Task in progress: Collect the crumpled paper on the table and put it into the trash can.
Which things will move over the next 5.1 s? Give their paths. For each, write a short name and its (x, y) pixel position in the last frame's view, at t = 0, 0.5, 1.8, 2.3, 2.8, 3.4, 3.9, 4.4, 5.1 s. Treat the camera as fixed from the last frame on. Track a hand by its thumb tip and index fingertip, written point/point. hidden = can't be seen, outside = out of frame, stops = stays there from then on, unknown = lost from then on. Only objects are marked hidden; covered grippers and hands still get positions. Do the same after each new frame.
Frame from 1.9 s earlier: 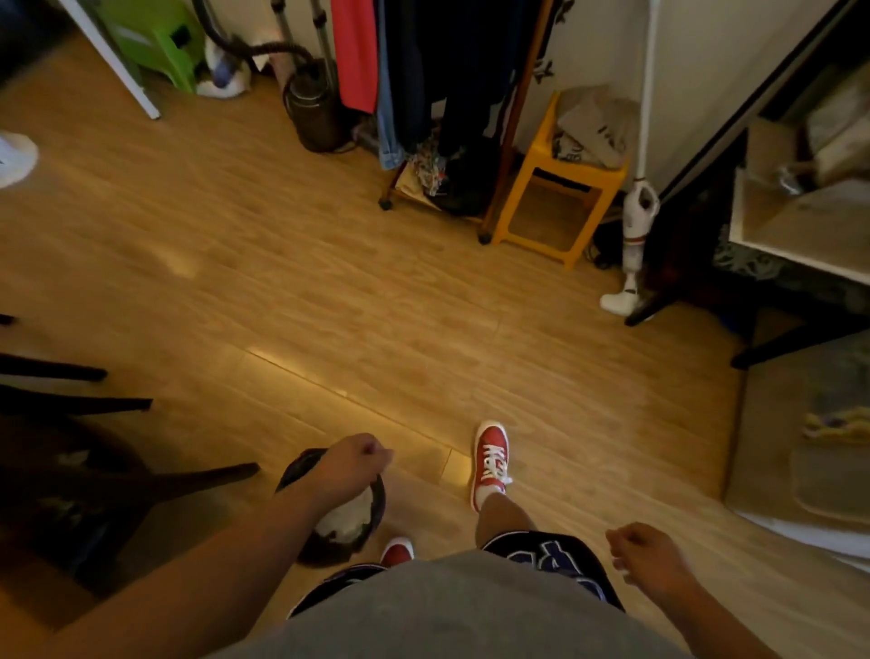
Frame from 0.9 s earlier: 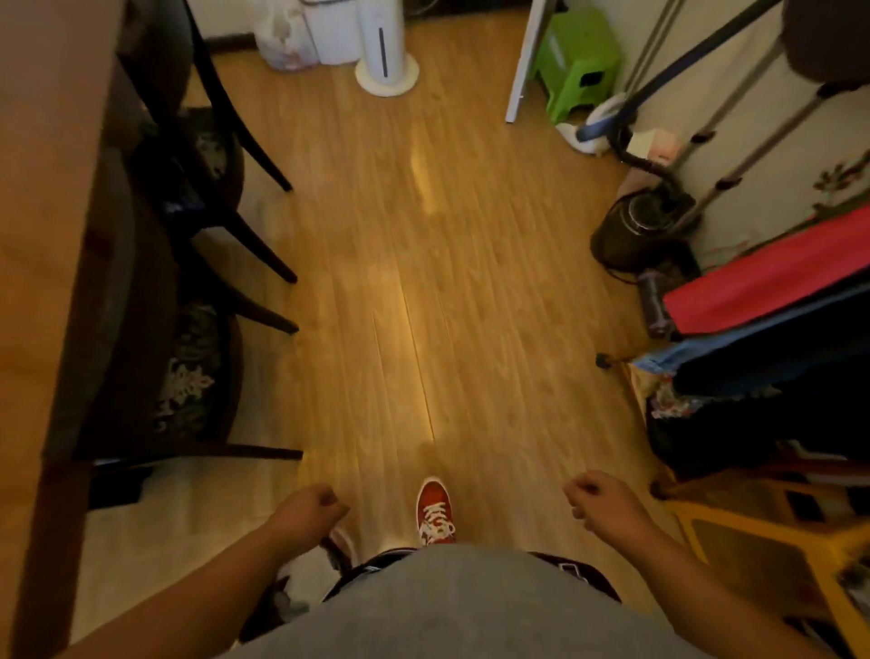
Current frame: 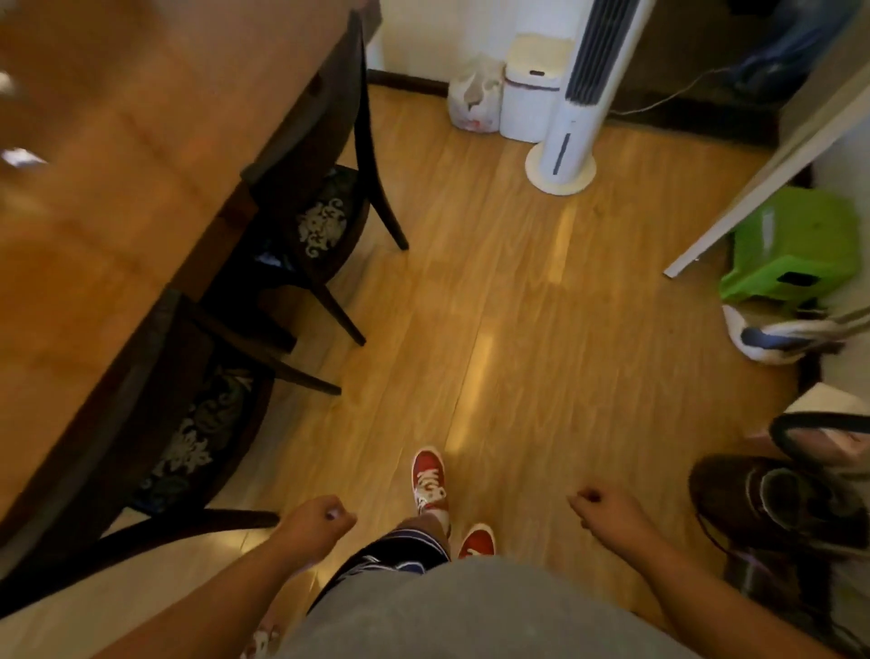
crumpled white paper: (22, 158) (22, 158) (22, 158) (22, 158) (26, 158) outside outside (10, 110) (56, 111)
crumpled white paper: (4, 83) (4, 83) (4, 83) (4, 83) (4, 83) (4, 83) (7, 91) (16, 116) (63, 116)
left hand: (355, 515)/(345, 528) (352, 350)/(346, 362) (137, 159)/(121, 173) (47, 177)/(11, 193) (44, 178)/(29, 196) (42, 157)/(26, 170) (40, 155)/(24, 167) outside outside
right hand: (567, 501)/(572, 514) (531, 314)/(533, 321) (152, 72)/(148, 77) (31, 138)/outside (24, 160)/(7, 161) outside outside (4, 106)/outside (44, 103)/(45, 112)

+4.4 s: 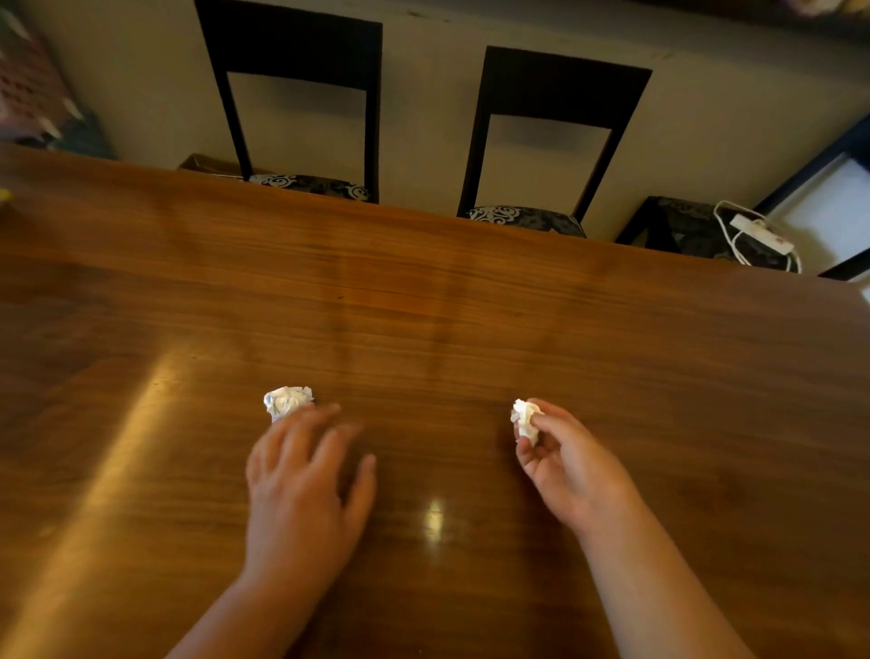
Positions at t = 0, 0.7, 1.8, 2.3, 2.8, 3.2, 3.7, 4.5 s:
crumpled white paper: (526, 423) (560, 602) hidden hidden hidden hidden hidden hidden
crumpled white paper: (522, 413) (557, 582) hidden hidden hidden hidden hidden hidden
crumpled white paper ball: (287, 401) (312, 477) hidden hidden hidden hidden hidden hidden
left hand: (368, 462)/(357, 430) (330, 453)/(326, 456) unknown
right hand: (528, 418)/(523, 402) (566, 601)/(545, 562) unknown

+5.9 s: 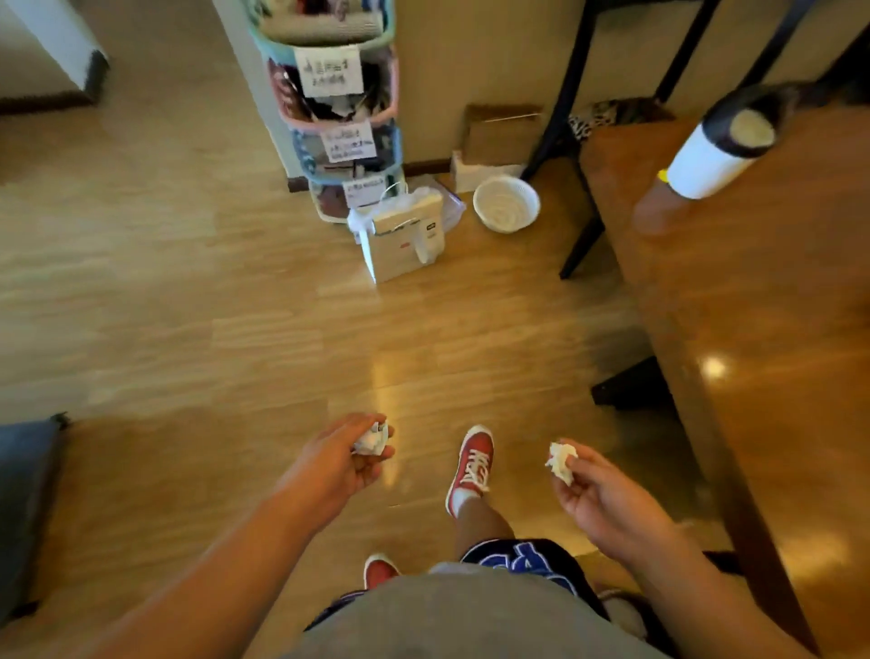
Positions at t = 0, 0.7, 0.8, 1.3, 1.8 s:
crumpled white paper: (561, 463) (617, 248) (618, 229) (686, 207) (856, 110)
crumpled white paper: (560, 457) (616, 245) (616, 225) (686, 204) (855, 107)
crumpled white paper ball: (372, 439) (477, 245) (479, 227) (576, 131) (644, 125)
left hand: (376, 417)/(387, 418) (482, 231)/(490, 236) (486, 214)/(491, 221) (590, 118)/(587, 134) (663, 115)/(658, 129)
right hand: (562, 460)/(555, 443) (619, 246)/(610, 236) (619, 227)/(611, 216) (689, 203)/(690, 198) (855, 104)/outside

